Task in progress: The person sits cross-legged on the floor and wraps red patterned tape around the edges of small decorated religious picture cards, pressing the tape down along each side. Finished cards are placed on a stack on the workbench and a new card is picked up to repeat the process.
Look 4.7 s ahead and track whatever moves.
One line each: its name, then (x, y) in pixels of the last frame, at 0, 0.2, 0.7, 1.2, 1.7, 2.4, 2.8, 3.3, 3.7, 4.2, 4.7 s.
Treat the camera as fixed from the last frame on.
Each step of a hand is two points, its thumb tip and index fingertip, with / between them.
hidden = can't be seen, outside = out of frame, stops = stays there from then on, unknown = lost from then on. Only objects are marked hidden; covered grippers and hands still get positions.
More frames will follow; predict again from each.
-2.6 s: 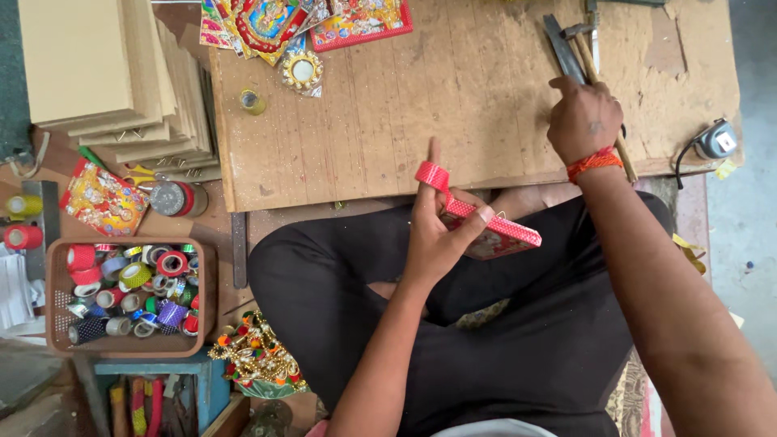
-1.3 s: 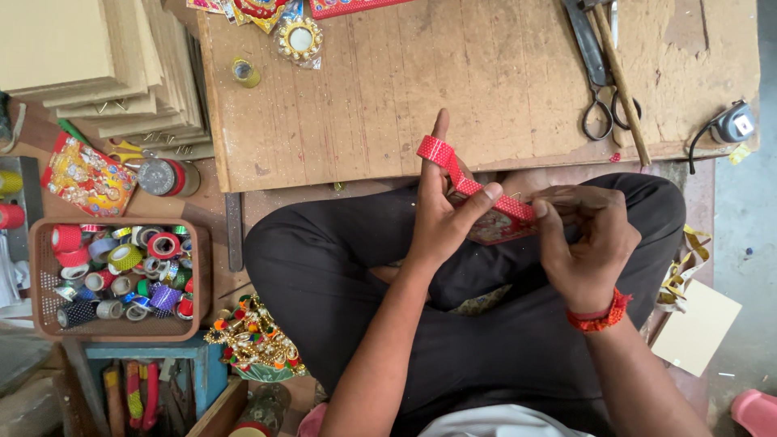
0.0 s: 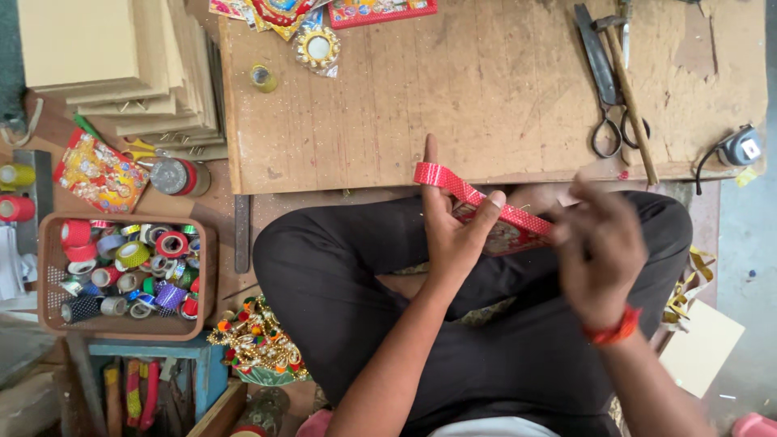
religious picture card with red taped edges: (504, 225) (502, 228) (507, 232) (495, 230) (487, 231) (512, 224) (527, 236) (523, 235) (515, 233) (530, 230) (479, 212)
red patterned tape roll: (430, 174) (431, 175) (425, 178) (428, 190) (424, 193) (433, 199) (437, 207) (437, 205) (438, 204) (457, 193) (390, 140)
left hand: (500, 195)/(430, 140) (500, 197)/(430, 143) (481, 185)/(418, 142) (480, 208)/(419, 159) (481, 216)/(414, 163) (495, 220)/(425, 165) (498, 232)/(429, 170) (497, 234)/(430, 169) (496, 233)/(431, 168) (522, 232)/(462, 150) (400, 142)/(398, 117)
right hand: (552, 216)/(560, 206) (531, 236)/(539, 218) (529, 235)/(552, 226) (503, 227)/(507, 203) (482, 224)/(473, 193) (527, 225)/(543, 211) (530, 241)/(554, 222) (525, 245)/(545, 231) (525, 247)/(532, 228) (534, 247)/(553, 229) (519, 225)/(520, 208)

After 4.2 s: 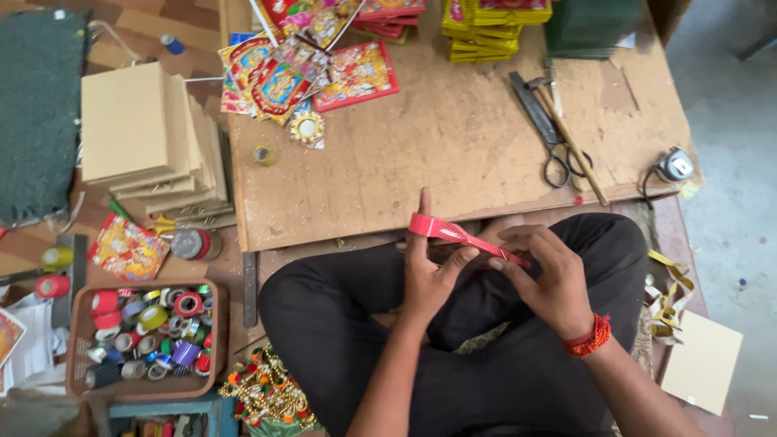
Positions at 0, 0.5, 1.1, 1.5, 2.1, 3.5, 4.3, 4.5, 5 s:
religious picture card with red taped edges: (488, 249) (452, 243) (459, 245) (460, 242) (452, 247) (439, 254) (452, 259) (461, 259) (446, 260)
red patterned tape roll: (422, 225) (368, 191) (379, 200) (384, 200) (377, 206) (371, 223) (379, 242) stops
left hand: (479, 250)/(423, 190) (375, 191)/(374, 173) (409, 205)/(378, 179) (411, 205)/(382, 176) (410, 210)/(371, 187) (407, 222)/(370, 198) (410, 244)/(371, 219) (415, 249)/(368, 223) (417, 248)/(370, 220)
right hand: (496, 264)/(507, 246) (489, 250)/(489, 236) (494, 252)/(493, 235) (496, 255)/(495, 239) (499, 230)/(495, 219) (441, 231)/(430, 206) (471, 265)/(461, 229) (415, 251)/(412, 231) (471, 256)/(466, 240)

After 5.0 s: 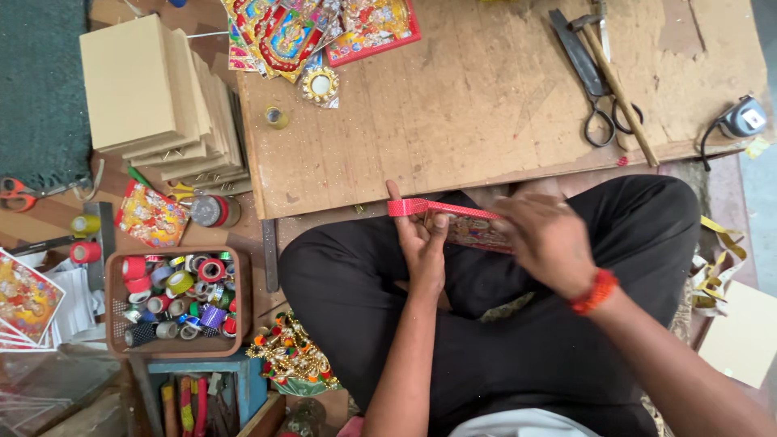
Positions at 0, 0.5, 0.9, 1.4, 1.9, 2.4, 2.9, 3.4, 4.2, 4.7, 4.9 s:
religious picture card with red taped edges: (474, 228) (497, 223) (498, 213) (502, 212) (503, 212) (503, 212) (500, 211) (500, 211) (482, 224) (498, 227) (491, 217)
red patterned tape roll: (401, 208) (483, 174) (432, 137) (430, 147) (429, 151) (427, 156) (440, 154) (431, 151) (430, 151) (426, 162) (406, 169)
left hand: (442, 216)/(391, 185) (503, 215)/(494, 182) (466, 151)/(436, 105) (475, 161)/(430, 118) (475, 162)/(428, 119) (475, 165)/(425, 125) (478, 162)/(439, 122) (463, 158)/(428, 119) (479, 165)/(433, 125) (481, 179)/(427, 135) (462, 179)/(404, 141)
right hand: (501, 224)/(497, 207) (513, 256)/(519, 233) (519, 224)/(521, 205) (518, 222)/(519, 203) (518, 224)/(519, 207) (521, 225)/(523, 205) (557, 204)/(550, 181) (481, 179)/(489, 161) (486, 196)/(479, 167) (556, 251)/(559, 220) (554, 161)/(562, 140)

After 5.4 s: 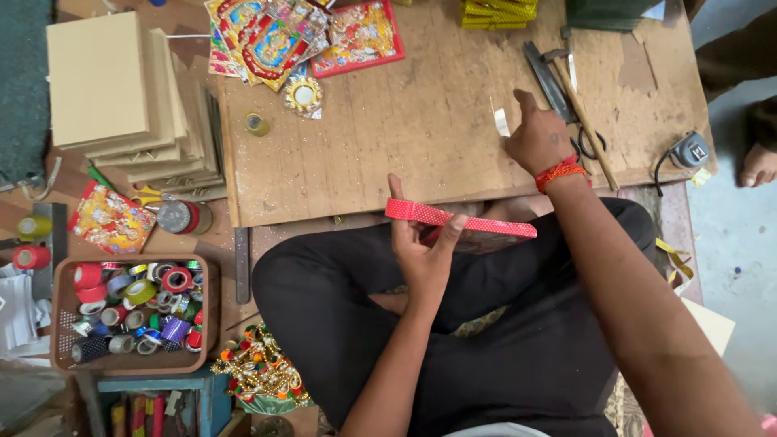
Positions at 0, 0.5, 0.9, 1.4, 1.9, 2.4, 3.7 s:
religious picture card with red taped edges: (486, 232) (468, 240) (468, 240) (463, 227) (479, 233) (496, 236) (450, 212)
red patterned tape roll: (399, 210) (407, 231) (408, 231) (402, 220) (412, 213) (429, 212) (395, 181)
small clear glass strip: (500, 120) (495, 186) (484, 195) hidden hidden hidden hidden
left hand: (462, 217)/(392, 177) (477, 238)/(394, 198) (474, 241)/(394, 199) (471, 229)/(388, 197) (462, 231)/(401, 188) (466, 232)/(441, 187) (429, 182)/(386, 152)
right hand: (509, 129)/(514, 77) (490, 216)/(500, 191) (472, 225)/(483, 206) (501, 220)/(497, 193) (471, 240)/(461, 218) (538, 243)/(528, 233) (462, 249)/(472, 219)

